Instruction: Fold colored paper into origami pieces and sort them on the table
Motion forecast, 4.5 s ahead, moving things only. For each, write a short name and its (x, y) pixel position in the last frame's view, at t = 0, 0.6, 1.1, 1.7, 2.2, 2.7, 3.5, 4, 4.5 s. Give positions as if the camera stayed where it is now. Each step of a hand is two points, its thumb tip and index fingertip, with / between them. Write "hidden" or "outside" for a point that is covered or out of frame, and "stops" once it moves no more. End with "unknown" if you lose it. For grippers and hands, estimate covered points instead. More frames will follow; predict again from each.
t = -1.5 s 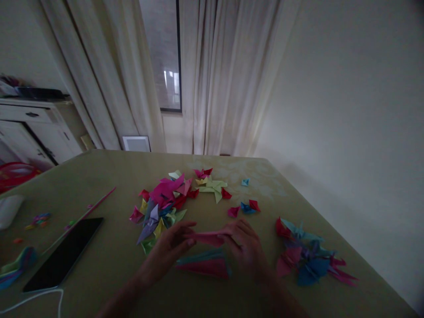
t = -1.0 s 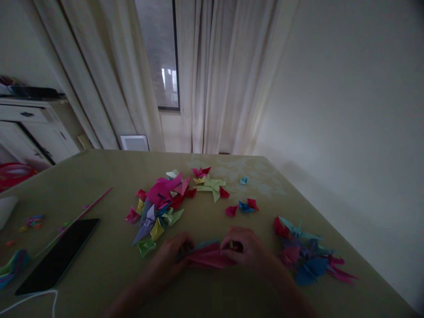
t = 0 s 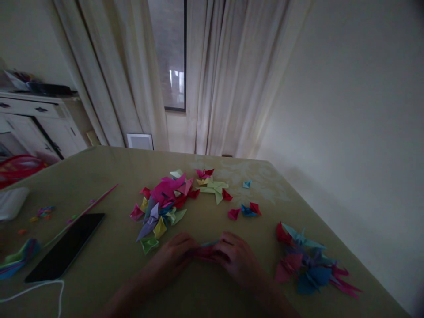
stack of folded paper planes: (206, 252) (205, 246) (196, 261) (200, 263) stops
light green paper crane: (177, 216) (177, 216) (177, 216) (198, 227) (231, 226) (332, 265) (298, 236) stops
blue paper crane: (167, 212) (167, 212) (167, 212) (167, 212) (168, 215) (170, 218) (204, 228) (249, 213) (313, 243)
lavender paper crane: (153, 216) (153, 216) (153, 216) (153, 216) (153, 216) (153, 216) (153, 216) (156, 211) (155, 206)
left hand: (187, 255)/(201, 253) (197, 256)/(201, 256) (167, 220)/(175, 211) (183, 239)/(191, 234) (179, 228)/(186, 220) (167, 212)/(171, 210) (200, 225)/(200, 225) (169, 205)/(168, 201) (157, 201)/(157, 200)
right hand: (212, 257)/(211, 256) (206, 259)/(204, 258) (202, 271)/(198, 258) (201, 264)/(201, 236) (235, 237)/(231, 230) (354, 289)/(343, 273) (236, 237)/(232, 224) (259, 220)/(254, 217) (325, 253)/(323, 246)

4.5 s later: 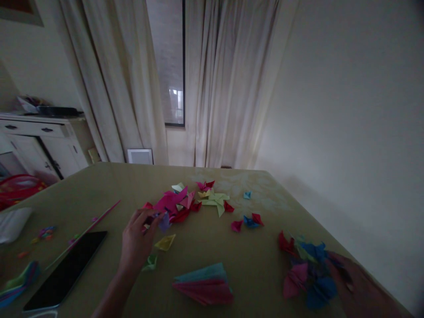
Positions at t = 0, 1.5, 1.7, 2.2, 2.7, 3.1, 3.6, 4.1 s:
blue paper crane: (315, 252) (321, 263) stops
lavender paper crane: (159, 221) (273, 247) stops
yellow paper boat: (165, 243) (204, 245) (208, 243) (233, 226) (236, 221) (239, 217) (242, 212) (242, 212)
small pink paper boat: (237, 226) (237, 226) (237, 226) (242, 221) (244, 214) (245, 210) (247, 205) (247, 205)
small blue paper boat: (250, 223) (250, 223) (250, 223) (250, 223) (252, 219) (257, 208) (252, 213) (252, 213)
light green paper pinwheel: (217, 201) (217, 201) (217, 201) (217, 201) (217, 201) (217, 201) (218, 201) (212, 231)
left hand: (162, 215)/(161, 214) (200, 249)/(203, 246) (203, 248)/(207, 247) (234, 231)/(239, 213) (253, 228)/(253, 204) (258, 212)/(255, 203) (225, 202)/(225, 199) (202, 238)/(210, 233)
right hand: (329, 261)/(326, 254) (215, 247)/(210, 238) (214, 243)/(209, 243) (265, 228)/(257, 219) (267, 226)/(260, 220) (267, 227)/(261, 216) (271, 223)/(264, 219) (222, 243)/(213, 233)

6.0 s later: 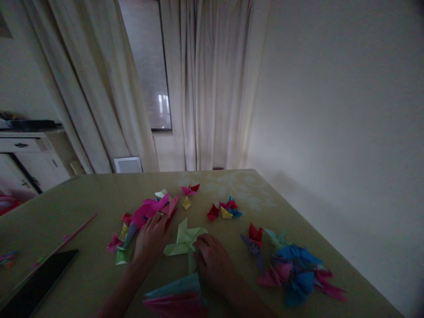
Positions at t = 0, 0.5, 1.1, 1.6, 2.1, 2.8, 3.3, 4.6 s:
light green paper pinwheel: (187, 243) (183, 241) (180, 237) stops
red folded paper plane: (169, 219) (163, 216) (199, 234) (187, 252) (186, 241) (185, 242) (184, 240) (187, 249)
left hand: (170, 224)/(173, 219) (154, 225)/(158, 224) (175, 241)/(175, 226) (177, 247)/(179, 245) (180, 242)/(181, 242) (179, 245)/(180, 243) (180, 245)/(180, 243) (176, 250)/(181, 247)
right hand: (196, 255)/(191, 247) (195, 250)/(190, 241) (203, 233)/(200, 231) (192, 244)/(190, 253) (193, 250)/(189, 246) (196, 245)/(191, 242) (197, 244)/(193, 242) (196, 245)/(195, 249)

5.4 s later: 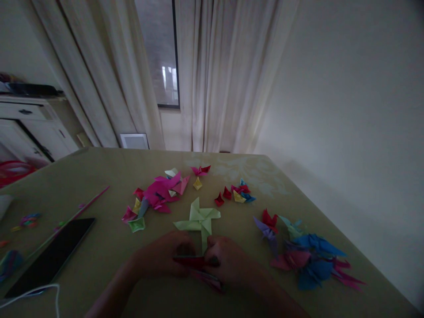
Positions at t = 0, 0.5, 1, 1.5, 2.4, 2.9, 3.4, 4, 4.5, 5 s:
stack of folded paper planes: (202, 273) (197, 277) stops
magenta paper crane: (160, 203) (160, 203) (178, 202) (236, 215) (290, 221) stops
magenta paper pinwheel: (161, 188) (161, 188) (161, 188) (161, 188) (162, 191) (177, 189) (215, 224) (214, 226) (212, 229) (208, 224)
right hand: (203, 270)/(207, 275) (194, 273)/(194, 255) (200, 248)/(198, 224) (243, 220)/(236, 218) (213, 222)/(211, 212) (213, 224)/(208, 218) (208, 225)/(201, 220) (211, 225)/(211, 231) (210, 228)/(209, 231) (210, 226)/(212, 227)

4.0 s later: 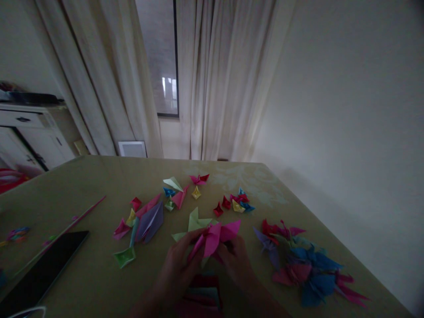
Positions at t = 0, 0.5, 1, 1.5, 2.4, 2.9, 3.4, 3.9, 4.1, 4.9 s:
stack of folded paper planes: (202, 297) (202, 297) (202, 297) (202, 297) (202, 297) (202, 297) (200, 286) (191, 276) (185, 276) (202, 273)
magenta paper pinwheel: (213, 238) (211, 241) (207, 236) (207, 230) (199, 231) stops
purple folded paper plane: (150, 222) (150, 222) (150, 222) (156, 217) (190, 225) (199, 234) (210, 249) (204, 266) (202, 275) (202, 285)
left hand: (202, 248)/(207, 232) (204, 240)/(202, 249) (204, 238)/(202, 245) (162, 216)/(159, 209) (192, 236)/(191, 236) (206, 244)/(206, 237) (190, 294)/(198, 276) (188, 282)/(189, 265) (176, 286)/(191, 265) (189, 292)/(200, 274)
right hand: (210, 237)/(210, 243) (209, 240)/(208, 243) (209, 239)/(211, 239) (212, 227)/(210, 231) (204, 253)/(203, 236) (213, 248)/(205, 236) (227, 238)/(226, 246) (217, 266)/(219, 267) (219, 273)/(220, 273) (218, 274)/(219, 265)

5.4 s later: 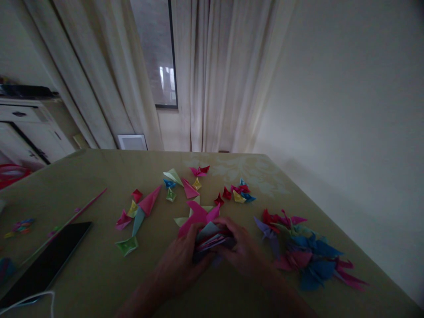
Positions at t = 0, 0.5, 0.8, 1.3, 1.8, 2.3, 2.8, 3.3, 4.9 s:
stack of folded paper planes: (212, 242) (218, 251) (198, 278) (192, 280) (191, 283) (193, 280) (193, 280) (205, 274) hidden
purple folded paper plane: (211, 252) (216, 262) (197, 283) (192, 293) (191, 296) (194, 293) (194, 293) (205, 283) hidden
salmon pink folded paper plane: (149, 201) (149, 201) (150, 197) (155, 199) (160, 195) (181, 208) (204, 224) (217, 222) (208, 244)
left hand: (211, 254)/(207, 230) (207, 253)/(207, 252) (159, 205)/(162, 205) (148, 211)/(148, 203) (146, 215)/(160, 202) (175, 221)/(182, 214) (194, 235)/(192, 229) (190, 279)/(201, 267) unknown
right hand: (212, 247)/(211, 226) (215, 249)/(217, 245) (210, 281)/(208, 268) (198, 297)/(195, 244) (197, 303)/(190, 255) (201, 280)/(203, 234) (229, 225)/(227, 223) (241, 222)/(242, 223) (221, 234)/(216, 234)

